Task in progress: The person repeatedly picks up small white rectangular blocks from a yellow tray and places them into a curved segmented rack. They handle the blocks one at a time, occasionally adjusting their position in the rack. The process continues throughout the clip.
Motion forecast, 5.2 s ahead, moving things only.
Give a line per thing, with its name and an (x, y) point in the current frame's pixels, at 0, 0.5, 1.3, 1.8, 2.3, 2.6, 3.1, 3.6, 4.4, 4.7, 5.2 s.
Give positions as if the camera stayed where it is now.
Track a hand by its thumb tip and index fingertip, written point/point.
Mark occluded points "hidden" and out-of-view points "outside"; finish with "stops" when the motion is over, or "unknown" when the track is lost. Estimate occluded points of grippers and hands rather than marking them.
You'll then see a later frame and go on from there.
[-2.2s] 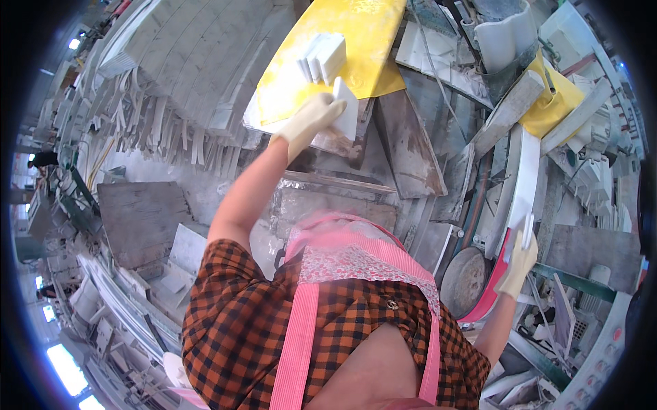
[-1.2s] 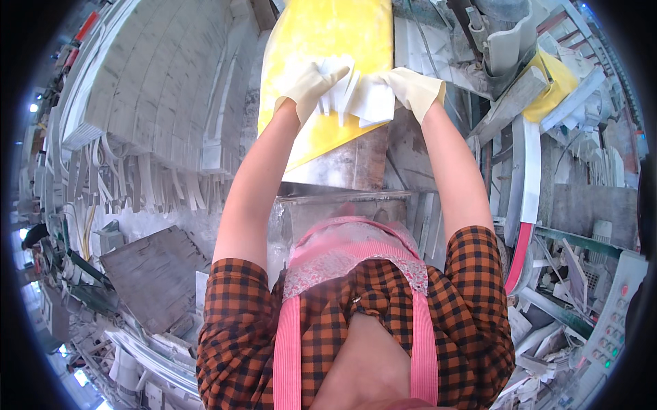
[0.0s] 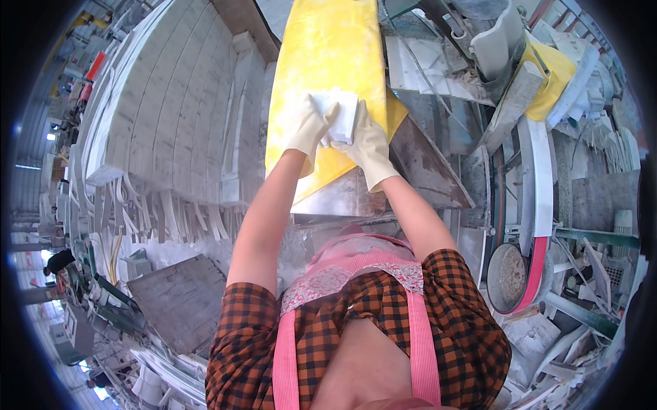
stack of white marble tiles: (337, 116) (332, 116) (329, 115) (324, 116) (337, 114) (340, 114) (339, 110) (328, 120) (324, 126) stops
white marble tile: hidden (545, 224) (545, 223) (542, 196) (448, 130) (373, 115) (349, 104) hidden hidden hidden hidden
left hand: (342, 104)/(309, 91) (342, 111)/(322, 103) (340, 112)/(317, 100) (335, 114)/(303, 99) (353, 114)/(314, 95) (353, 116)/(308, 91) (366, 127)/(311, 93) (337, 149)/(314, 97) (276, 130)/(281, 125) (273, 128)/(277, 125) (290, 122)/(281, 126)
right hand: (333, 145)/(363, 103) (375, 162)/(379, 148) (537, 232)/(549, 217) (537, 206)/(543, 185) (453, 140)/(451, 124) (357, 113)/(366, 105) (333, 140)/(352, 121) (327, 135)/(325, 140) (336, 98)/(320, 101) (333, 94)/(318, 97) (331, 100)/(318, 101)

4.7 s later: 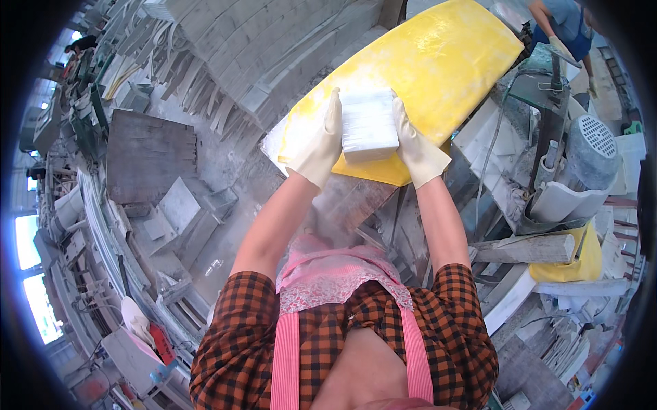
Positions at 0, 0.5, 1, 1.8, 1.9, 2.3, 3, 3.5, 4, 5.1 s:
stack of white marble tiles: (369, 124) (369, 124) (368, 121) (372, 131) (372, 132) (377, 129) (387, 131) (353, 119) (244, 71) (363, 14)
left hand: (324, 88)/(333, 84) (343, 96)/(335, 89) (366, 118)/(339, 98) (365, 152)/(389, 81) (368, 155)/(390, 88) (375, 147)/(396, 100) (385, 129)/(404, 101) (317, 130)/(367, 92) (227, 79)/(252, 44) (357, 14)/(372, 3)
right hand: (401, 104)/(388, 92) (396, 108)/(385, 95) (393, 114)/(389, 102) (408, 112)/(405, 98) (414, 128)/(409, 114) (428, 141)/(420, 132) (401, 140)/(409, 140) (359, 132)/(376, 128) (270, 74)/(265, 63) (362, 22)/(359, 24)

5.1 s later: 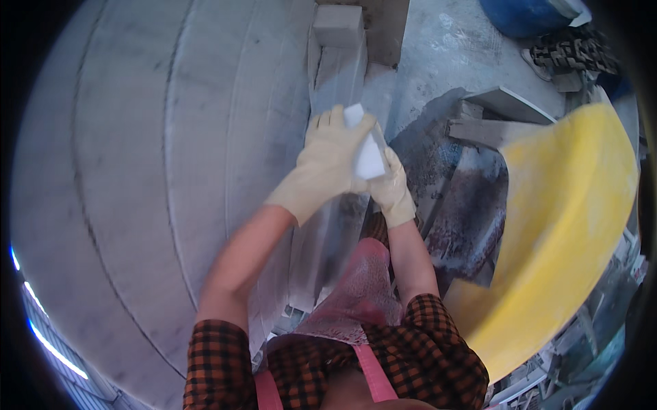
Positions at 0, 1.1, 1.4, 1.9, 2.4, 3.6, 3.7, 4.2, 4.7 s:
stack of white marble tiles: (363, 143) (337, 59) (328, 58) (327, 53) (326, 55) (324, 57) (324, 58) (334, 62) (331, 58)
left hand: (362, 180)/(372, 119) (324, 86)/(338, 39) (345, 120)/(337, 90) (300, 139)/(310, 127) (293, 129)/(304, 118) (296, 127)/(305, 114) (296, 128)/(305, 116) (296, 134)/(307, 121) (318, 167)/(326, 162)
right hand: (370, 158)/(362, 146) (351, 51)/(360, 43) (345, 40)/(361, 34) (331, 44)/(353, 18) (328, 84)/(321, 37) (326, 89)/(324, 36) (322, 85)/(324, 35) (378, 49)/(382, 45) (387, 61)/(385, 62)

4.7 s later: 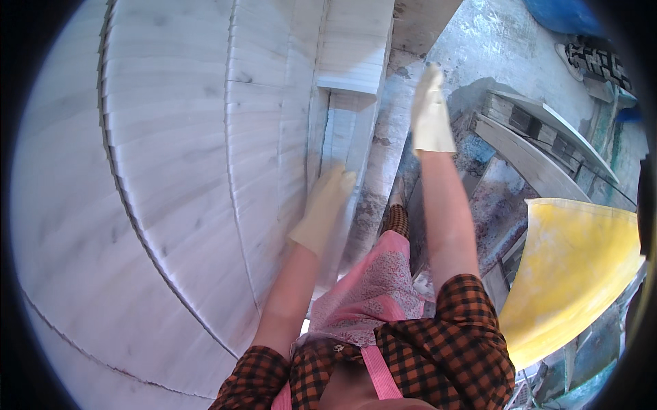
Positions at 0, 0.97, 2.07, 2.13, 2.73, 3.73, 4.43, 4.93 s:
white marble tile: hidden hidden hidden hidden outside (488, 395) (492, 389) (495, 396)
left hand: (337, 178)/(345, 169) (333, 204)/(335, 191) (340, 333)/(342, 318) (348, 342)/(351, 327) (360, 393)/(358, 390) (468, 394)/(470, 388) (455, 392)/(457, 385) (452, 397)/(457, 389)
right hand: (425, 65)/(418, 58) (362, 50)/(380, 48) (412, 378)/(428, 380) (413, 381)/(427, 384) (415, 391)/(419, 388) (484, 382)/(497, 385) (487, 373)/(502, 378) (493, 390)/(495, 387)

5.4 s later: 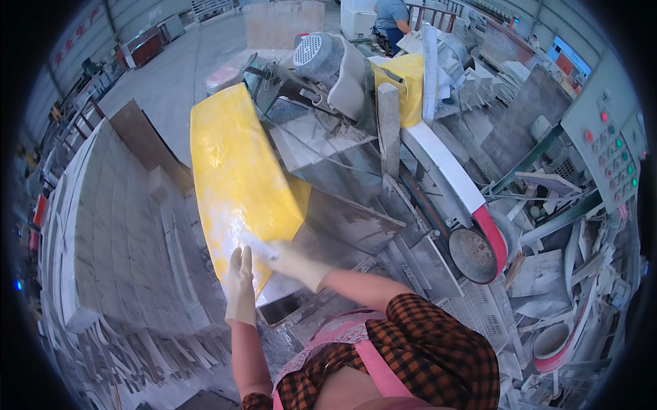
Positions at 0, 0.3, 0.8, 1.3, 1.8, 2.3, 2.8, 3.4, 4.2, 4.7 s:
white marble tile: (258, 247) (243, 261) (247, 255) (246, 254) (245, 254) (244, 254) (255, 271) (255, 270) (252, 265) (260, 269)
white marble tile: hidden hidden (479, 200) (469, 200) (468, 185) (460, 187) (460, 175) (263, 237) (260, 255) hidden
left hand: (250, 251)/(244, 248) (246, 259)/(240, 256) (232, 253)/(224, 250) unknown
right hand: (258, 261)/(265, 250) (257, 285)/(247, 264) (453, 213)/(453, 199) (460, 211)/(466, 191) (464, 193)/(466, 177) (459, 207)/(456, 183) (461, 184)/(462, 172) (262, 244)/(265, 231) (272, 274)/(259, 240) (286, 263)/(277, 246)

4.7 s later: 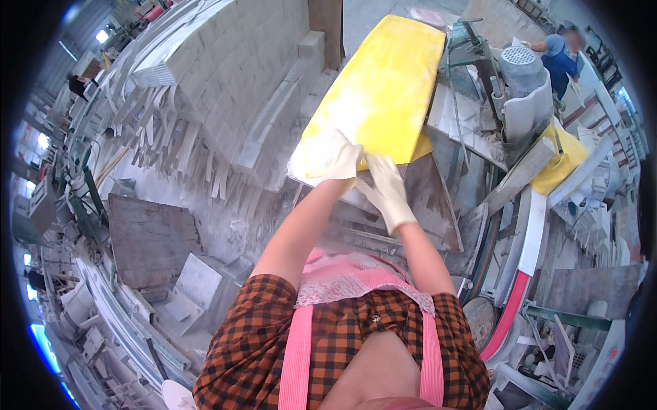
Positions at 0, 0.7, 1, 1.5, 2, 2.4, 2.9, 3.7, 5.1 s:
white marble tile: (349, 156) (341, 140) (337, 141) (333, 143) (337, 142) (337, 145) (334, 146) (323, 140) (326, 141)
left hand: (364, 144)/(341, 140) (353, 144)/(332, 139) (351, 139)/(325, 135) (341, 143)/(320, 138) (344, 144)/(323, 137) (345, 145)/(325, 138) (342, 142)/(322, 136) (330, 135)/(313, 126) (334, 139)/(315, 132)
right hand: (365, 177)/(371, 159) (481, 282)/(482, 286) (485, 286)/(489, 280) (483, 280)/(484, 279) (490, 282)/(493, 274) (484, 285)/(488, 278) (488, 283)/(486, 286) (508, 273)/(505, 274) (518, 258)/(526, 248)

